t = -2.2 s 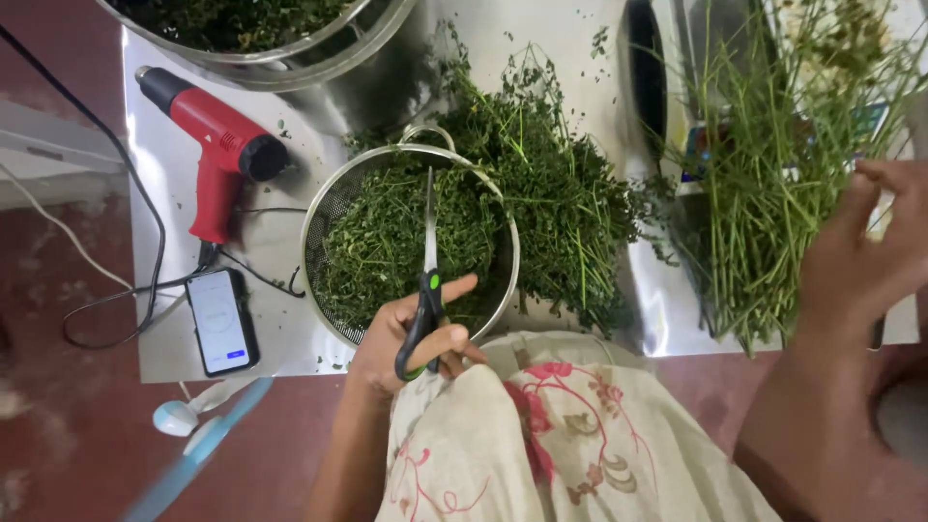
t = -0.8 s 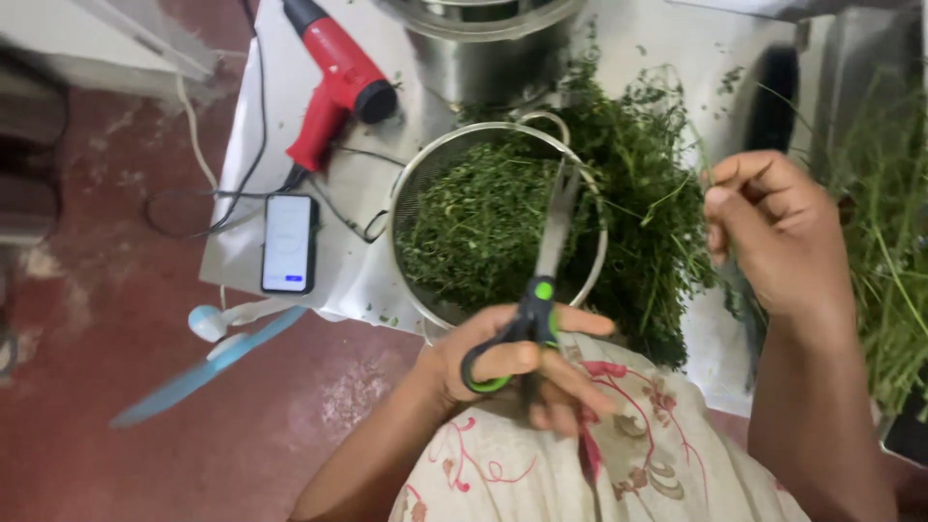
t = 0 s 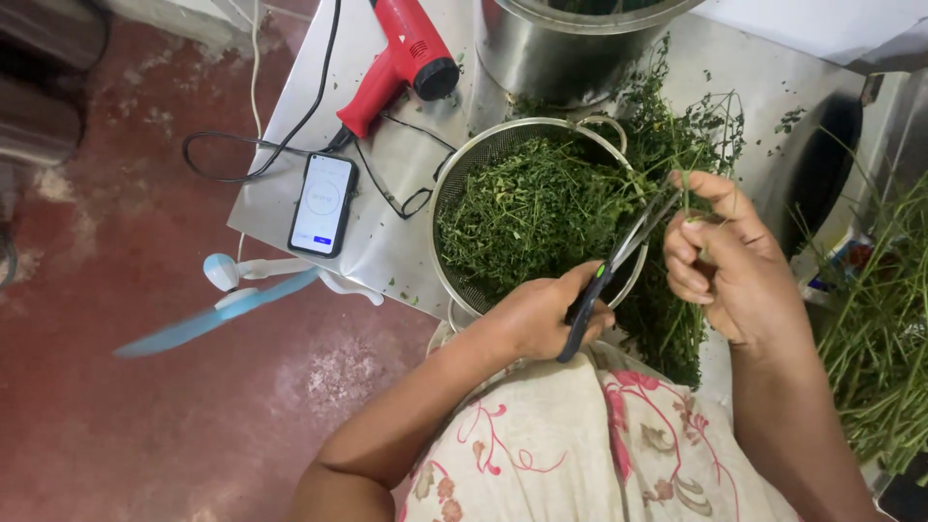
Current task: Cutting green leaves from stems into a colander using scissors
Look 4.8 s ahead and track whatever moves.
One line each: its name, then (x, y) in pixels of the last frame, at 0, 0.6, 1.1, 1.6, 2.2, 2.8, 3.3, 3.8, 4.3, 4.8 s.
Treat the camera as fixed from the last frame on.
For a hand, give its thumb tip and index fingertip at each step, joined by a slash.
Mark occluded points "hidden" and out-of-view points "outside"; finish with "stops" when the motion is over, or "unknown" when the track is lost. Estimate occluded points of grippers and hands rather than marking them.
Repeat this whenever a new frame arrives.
black and green scissors: (605, 271) (571, 260) (607, 249) (519, 242) (569, 250) (544, 261) (557, 253) (543, 261) (566, 260) (558, 260)
thin leafy sprig: (682, 181) (693, 195) (677, 212) (869, 289) hidden hidden hidden hidden hidden hidden
bunch of leafy stems: hidden hidden hidden hidden hidden (702, 236) (891, 256) (714, 233) stops
left hand: (605, 324)/(605, 262) (582, 322)/(610, 275) (613, 308)/(646, 290) (548, 275)/(561, 269) (587, 308)/(613, 275) (557, 323)/(588, 291) (577, 318)/(603, 280) (568, 321)/(589, 280) (586, 329)/(612, 280) (581, 324)/(603, 279)
right hand: (681, 227)/(679, 185) (691, 233)/(684, 187) (682, 265)/(670, 220) (872, 303)/(890, 271) (807, 288)/(801, 289) (714, 237)/(714, 233) outside (788, 235)/(793, 222) (681, 287)/(701, 282) (707, 293)/(718, 289)

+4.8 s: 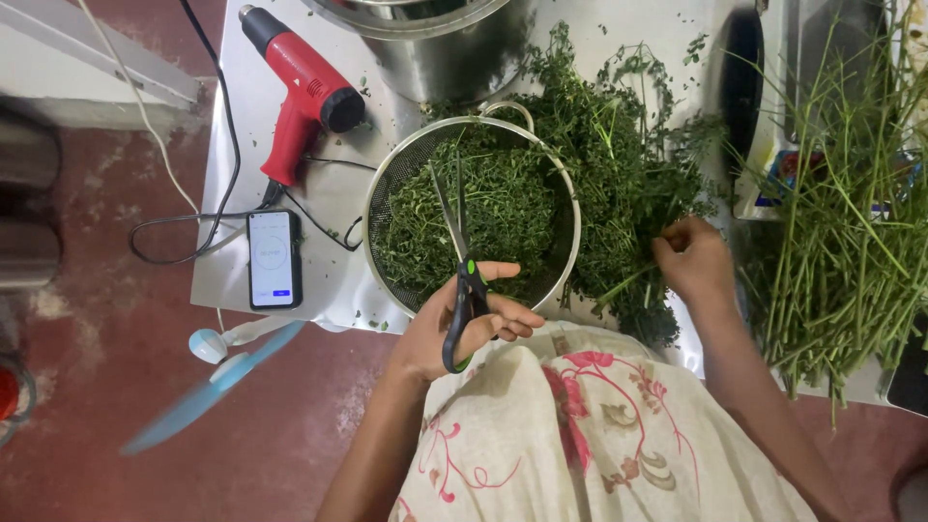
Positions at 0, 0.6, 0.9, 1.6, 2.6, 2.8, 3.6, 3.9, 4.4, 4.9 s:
black and green scissors: (467, 264) (486, 257) (520, 258) (448, 256) (461, 272) (475, 283) (481, 299) (479, 287) (487, 273) (452, 286)
long leafy stem: (667, 196) (649, 180) (707, 158) (637, 141) (528, 178) (523, 180) (503, 176) (499, 185) (487, 202) (505, 163)
left hand: (501, 320)/(518, 269) (518, 310)/(536, 266) (547, 322)/(573, 279) (490, 306)/(503, 260) (494, 335)/(521, 271) (500, 346)/(528, 290) (492, 356)/(522, 329) (482, 345)/(505, 321) (493, 318)/(499, 312) (465, 351)/(503, 306)
right hand: (655, 245)/(666, 238) (672, 234)/(655, 226) (676, 228)/(673, 217) (633, 214)/(645, 182) (571, 244)/(572, 188) (566, 229)/(556, 184) (551, 208)/(539, 195) (541, 212)/(552, 208) (540, 220)/(525, 213) (559, 192)/(549, 174)

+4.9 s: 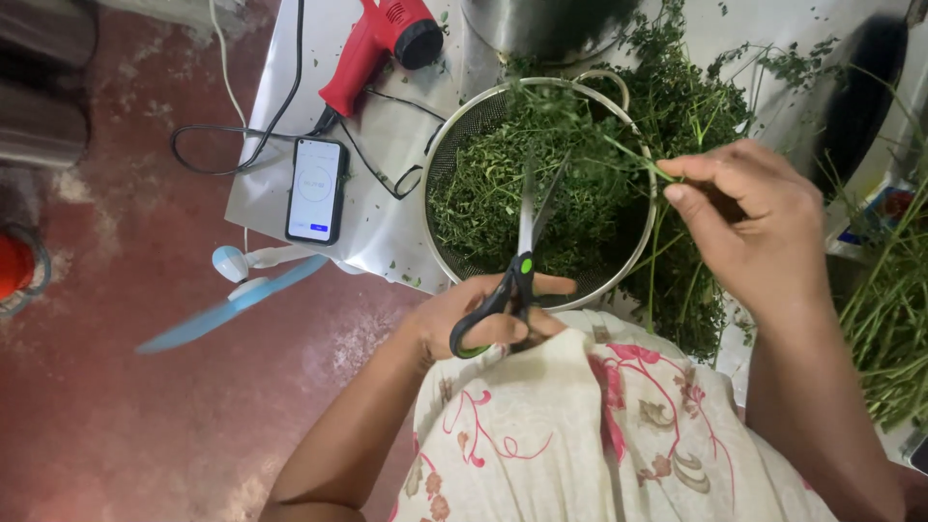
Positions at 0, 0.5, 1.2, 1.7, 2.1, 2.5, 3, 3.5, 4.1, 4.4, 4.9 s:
black and green scissors: (523, 262) (521, 248) (574, 282) (571, 264) (545, 282) (514, 281) (534, 286) (545, 256) (546, 255) (553, 248) (550, 240)
long leafy stem: (609, 141) (593, 165) (584, 157) (564, 181) (618, 146) (582, 180) (626, 138) (585, 181) (599, 165) (596, 172) (612, 164)
left hand: (530, 334)/(570, 294) (523, 301)/(588, 292) (568, 341)/(621, 348) (575, 317)/(612, 328) (545, 337)/(571, 334) (516, 342)/(558, 324) (519, 351)/(582, 345) (540, 318)/(595, 313) (546, 320)/(595, 309) (551, 311)/(601, 300) (563, 292)/(589, 290)
right hand: (670, 185)/(665, 164) (666, 185)/(661, 171) (652, 187)/(646, 175) (637, 210)/(627, 196) (682, 190)/(675, 181) (682, 198)/(673, 190) (679, 214)/(681, 202) (652, 248)/(650, 236) (653, 247)/(655, 236) (658, 258)/(658, 244) (667, 251)/(669, 237)

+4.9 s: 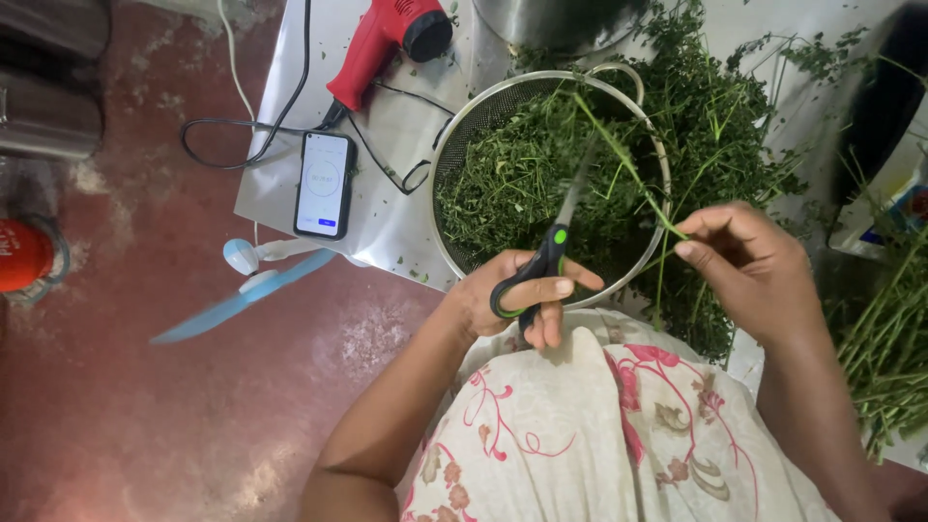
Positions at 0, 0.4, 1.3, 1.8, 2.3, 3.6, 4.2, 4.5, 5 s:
black and green scissors: (558, 235) (535, 274) (522, 274) (539, 262) (534, 252) (526, 240) (534, 263) (513, 255) (553, 222)
long leafy stem: (624, 157) (627, 132) (660, 167) (675, 170) (633, 192) (694, 178) (819, 104) hidden hidden
left hand: (572, 288)/(598, 286) (508, 352)/(585, 325) (509, 362)/(585, 302) (540, 330)/(601, 299) (527, 319)/(601, 293) (541, 297)/(562, 286) (537, 331)/(588, 288) (539, 316)/(565, 278) (579, 292)/(602, 239)
right hand: (680, 246)/(682, 232) (691, 209)/(687, 200) (770, 221)/(769, 207) (807, 216)/(795, 200) (737, 239)/(724, 219) (784, 242)/(765, 230) (863, 194)/(860, 199) outside (745, 244)/(747, 239)

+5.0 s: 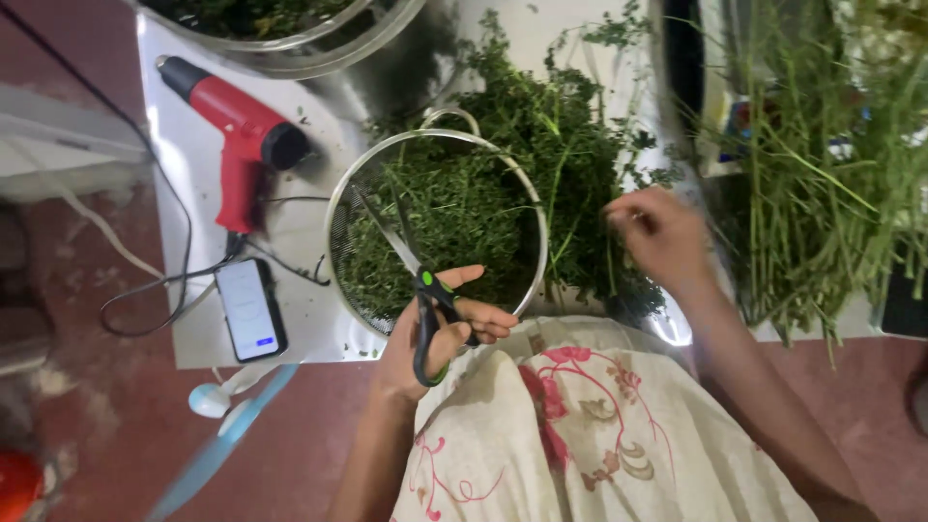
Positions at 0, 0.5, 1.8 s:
black and green scissors: (423, 276) (405, 284) (422, 355)
forked green stem: (557, 181) (558, 188) (422, 250)
left hand: (466, 328)/(478, 268) (451, 329)/(460, 273) (434, 413)/(466, 362)
right hand: (614, 213)/(614, 209) (566, 239)/(561, 229) (414, 184)/(422, 198)

